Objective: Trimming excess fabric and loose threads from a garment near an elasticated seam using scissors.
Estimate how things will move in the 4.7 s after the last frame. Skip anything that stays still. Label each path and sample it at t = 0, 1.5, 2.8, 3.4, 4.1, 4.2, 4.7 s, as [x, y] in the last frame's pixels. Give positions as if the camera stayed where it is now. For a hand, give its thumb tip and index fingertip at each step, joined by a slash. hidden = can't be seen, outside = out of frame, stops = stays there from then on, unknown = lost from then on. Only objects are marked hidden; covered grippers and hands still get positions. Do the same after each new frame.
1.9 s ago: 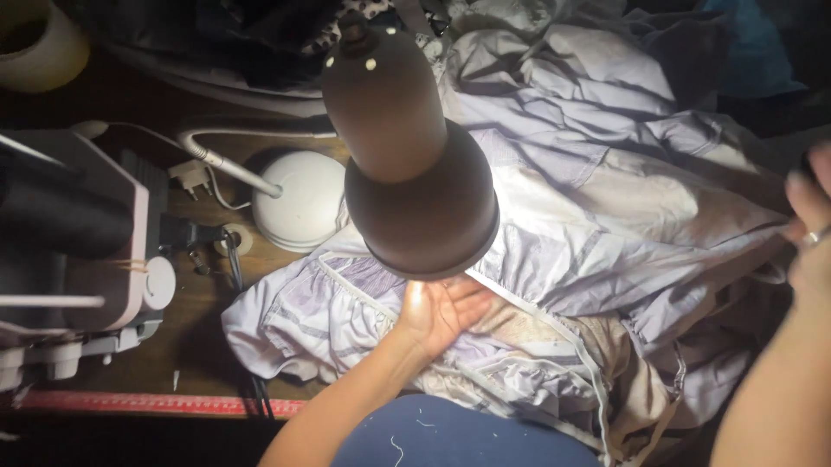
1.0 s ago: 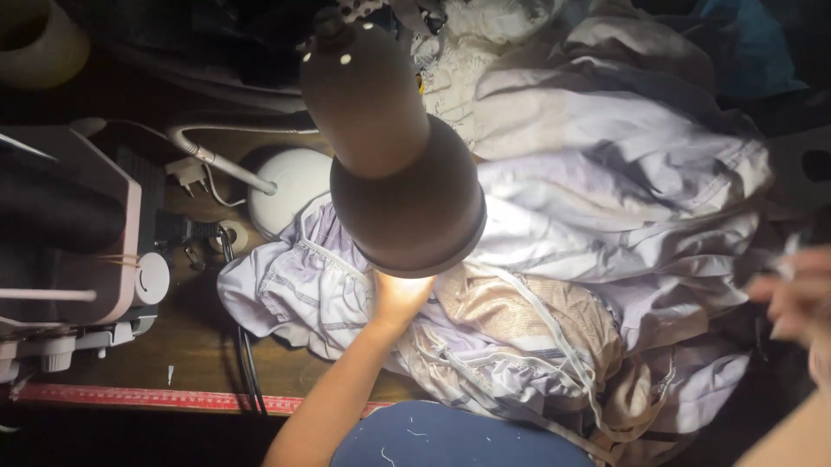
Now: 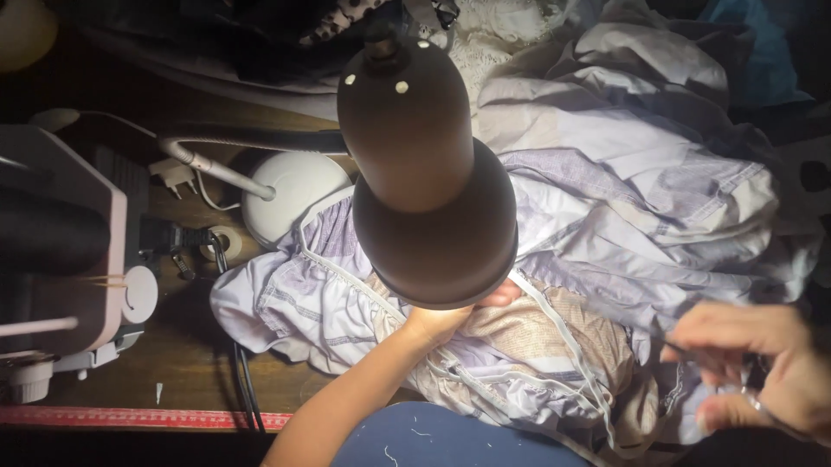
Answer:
silver metal scissors: [678, 348] [554, 324] [539, 308] [537, 314] [530, 309] [529, 306] [545, 304]
left hand: [496, 272]/[503, 286] [509, 292]/[522, 311] [458, 294]/[478, 305] [457, 285]/[472, 276] [444, 285]/[449, 271] [447, 289]/[451, 274] [453, 289]/[457, 285]
right hand: [679, 412]/[666, 339] [542, 366]/[563, 312] [543, 356]/[559, 312] [548, 368]/[561, 318] [540, 377]/[548, 311] [537, 373]/[542, 307] [554, 357]/[559, 306]

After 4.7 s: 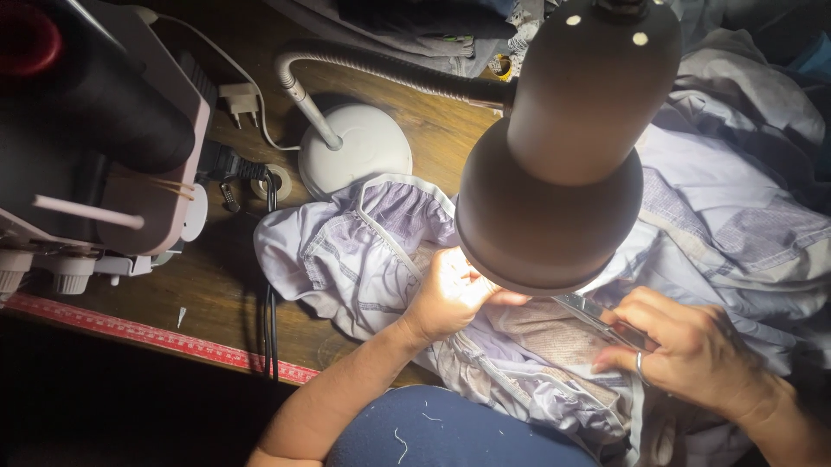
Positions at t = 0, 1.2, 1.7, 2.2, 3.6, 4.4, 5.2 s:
silver metal scissors: [595, 315] [574, 300] [556, 295] [566, 305] [543, 301] [530, 299] [708, 296]
lavender patterned fabric with elastic edge: [643, 259] [632, 259] [634, 259] [638, 263] [628, 267] [627, 271] [601, 283]
left hand: [510, 279]/[516, 276] [499, 270]/[495, 279] [511, 282]/[508, 278] [472, 281]/[484, 276] [472, 275]/[456, 251] [484, 293]/[458, 261] [446, 270]/[450, 271]
right hand: [593, 369]/[610, 319] [581, 362]/[590, 307] [567, 362]/[577, 302] [572, 365]/[587, 313] [554, 360]/[566, 311] [545, 383]/[556, 313] [677, 335]/[674, 307]

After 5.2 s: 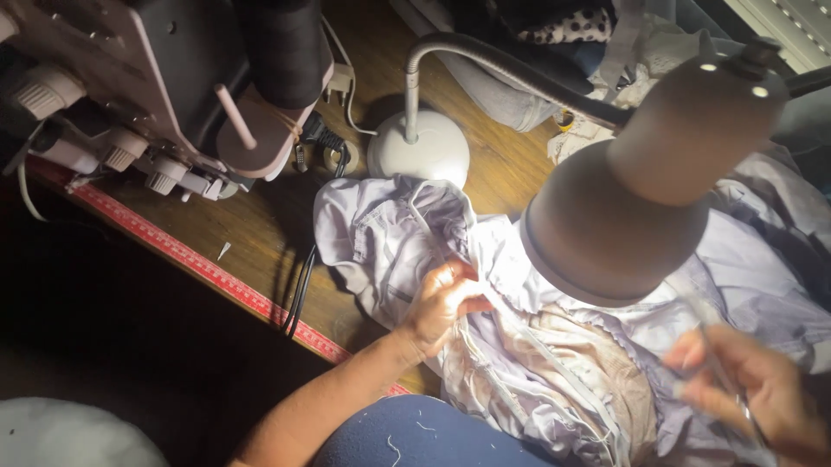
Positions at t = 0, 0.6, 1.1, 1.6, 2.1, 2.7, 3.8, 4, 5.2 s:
silver metal scissors: [717, 363] [754, 255] [713, 432] [661, 424] [599, 436] [585, 360] [577, 355] [576, 354] [568, 362]
lavender patterned fabric with elastic edge: [623, 324] [627, 323] [686, 344] [661, 330] [679, 343] [691, 327] [687, 308] [685, 307] [672, 310]
left hand: [479, 279]/[482, 281] [454, 276]/[458, 262] [561, 265]/[574, 236] [585, 262]/[578, 247] [539, 292]/[529, 278] [548, 281]/[556, 271] [565, 298]/[563, 269] [560, 299]/[565, 267] [544, 274]/[554, 272]
right hand: [680, 394]/[682, 367] [695, 250]/[728, 251] [654, 449]/[678, 452] [611, 446]/[631, 438] outside/[626, 466] [552, 417]/[600, 376] [542, 400]/[589, 379] [541, 400]/[586, 383] [535, 405]/[578, 381]

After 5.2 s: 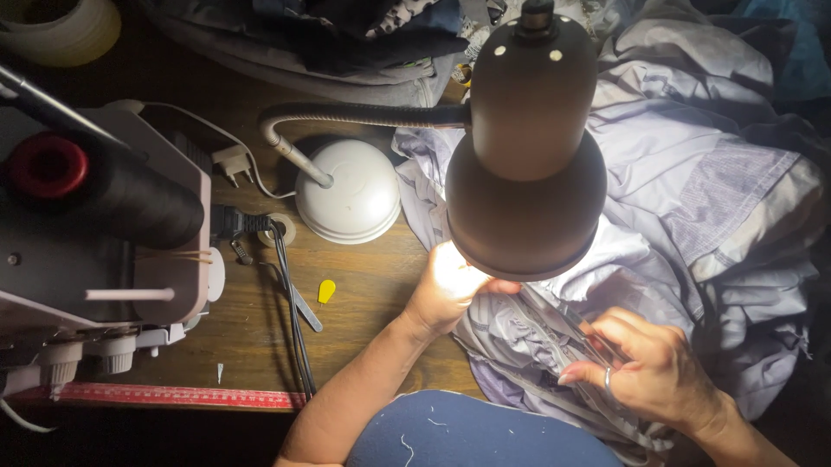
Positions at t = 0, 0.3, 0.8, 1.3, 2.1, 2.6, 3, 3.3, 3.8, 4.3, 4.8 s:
silver metal scissors: [571, 324] [583, 333] [567, 330] [576, 334] [547, 310] [547, 310] [552, 312] [557, 312] [547, 309] [554, 311] [537, 299]
left hand: [508, 260]/[518, 252] [516, 272]/[522, 275] [512, 278]/[517, 278] [498, 275]/[504, 260] [495, 278]/[488, 236] [512, 292]/[496, 241] [512, 297]/[490, 237] [485, 268]/[495, 269] [499, 276]/[503, 281] [466, 253]/[469, 251] [465, 265]/[471, 261]
right hand: [560, 379]/[588, 338] [569, 393]/[594, 340] [558, 385]/[580, 336] [577, 395]/[598, 343] [547, 372]/[575, 333] [538, 384]/[558, 320] [546, 364]/[564, 320] [549, 361]/[569, 320] [541, 368]/[564, 316] [555, 368]/[570, 320] [531, 368]/[557, 313]

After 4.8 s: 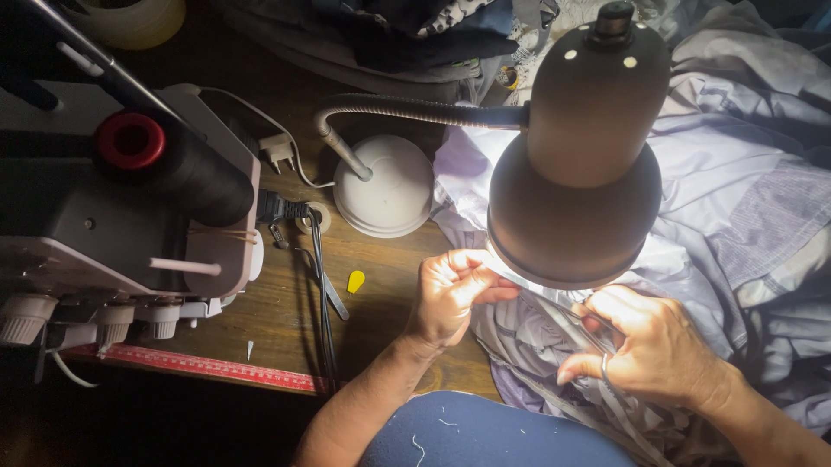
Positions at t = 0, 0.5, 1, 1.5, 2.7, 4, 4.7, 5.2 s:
silver metal scissors: [569, 309] [580, 311] [569, 307] [743, 321] hidden outside outside [696, 392]
lavender patterned fabric with elastic edge: [675, 253] [671, 255] [673, 252] [667, 250] [623, 285] [665, 265] [765, 301] [694, 276]
left hand: [497, 268]/[504, 264] [503, 269]/[509, 267] [505, 272]/[512, 270] [493, 249]/[492, 254] [441, 228]/[466, 229] [422, 214]/[417, 207] [628, 331]/[640, 332] [613, 284]/[610, 287]
right hand: [557, 378]/[588, 325] [576, 368]/[597, 319] [573, 371]/[595, 319] [693, 332]/[698, 336] [627, 155]/[622, 122] outside [826, 379]/[799, 378] [683, 445]/[677, 412]

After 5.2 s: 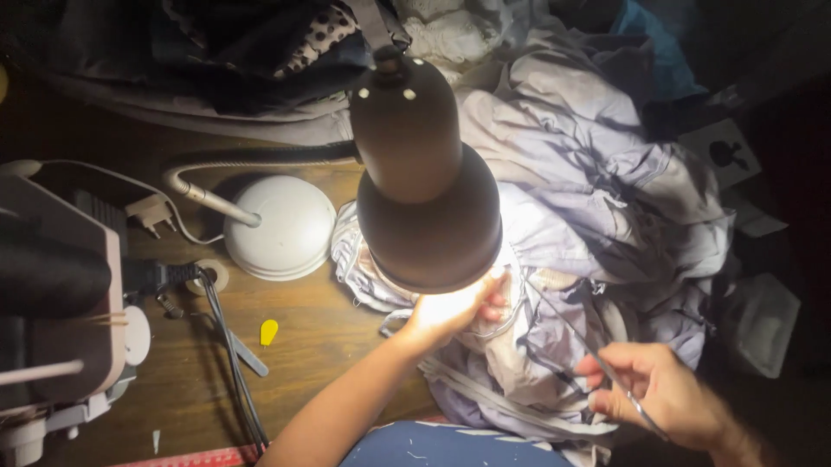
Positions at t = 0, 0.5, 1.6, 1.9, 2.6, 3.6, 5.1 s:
silver metal scissors: [591, 353] [572, 346] [556, 324] [544, 319] [548, 309] [546, 301] [535, 297]
lavender patterned fabric with elastic edge: [565, 253] [553, 251] [550, 249] [547, 245] [545, 246] [543, 244] [543, 232]
left hand: [504, 275]/[505, 278] [513, 275]/[512, 276] [487, 285]/[492, 282] [484, 289]/[489, 298] [476, 286]/[479, 276] [475, 285]/[480, 283] [432, 263]/[442, 242]
right hand: [589, 403]/[581, 374] [565, 395]/[557, 365] [554, 379]/[577, 350] [547, 382]/[557, 328] [560, 366]/[571, 328] [558, 348]/[557, 304] [571, 349]/[560, 330]

